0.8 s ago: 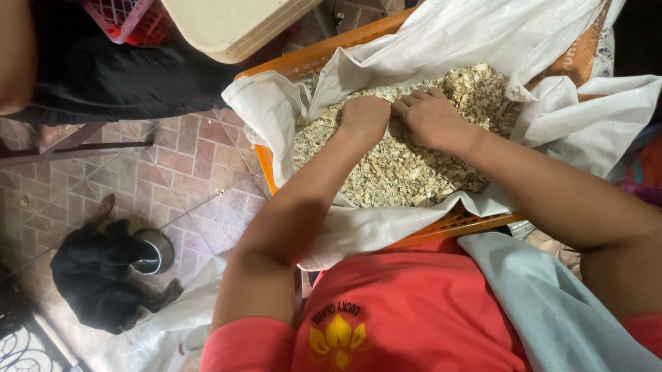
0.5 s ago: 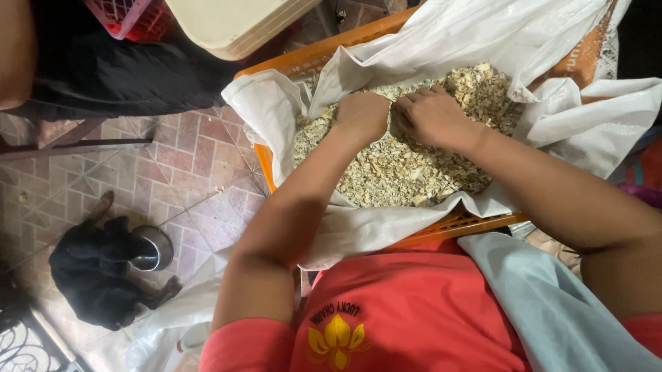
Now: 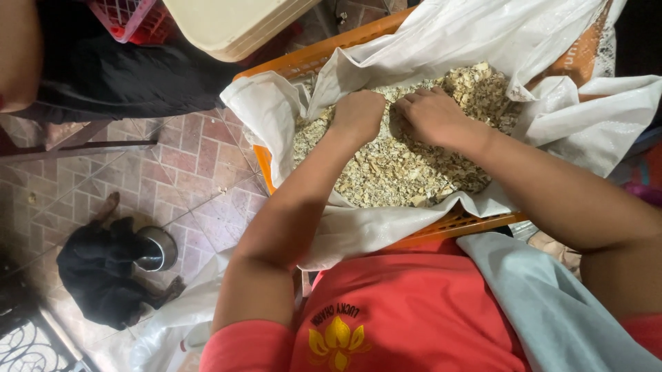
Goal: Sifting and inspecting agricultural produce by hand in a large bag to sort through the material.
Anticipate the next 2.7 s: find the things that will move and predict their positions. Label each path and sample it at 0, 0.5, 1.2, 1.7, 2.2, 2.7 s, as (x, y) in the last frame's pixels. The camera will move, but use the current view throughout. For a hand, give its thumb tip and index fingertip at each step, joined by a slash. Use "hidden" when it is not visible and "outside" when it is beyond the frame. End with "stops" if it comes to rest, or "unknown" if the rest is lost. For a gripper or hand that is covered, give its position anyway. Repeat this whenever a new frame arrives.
left hand: (370, 118)/(372, 120) (373, 122)/(373, 120) (369, 141)/(372, 139) (376, 127)/(376, 132) (380, 117)/(378, 119) (371, 113)/(370, 122)
right hand: (403, 124)/(404, 113) (402, 131)/(403, 115) (401, 138)/(405, 126) (400, 133)/(402, 123) (400, 124)/(406, 115) (404, 108)/(417, 128)

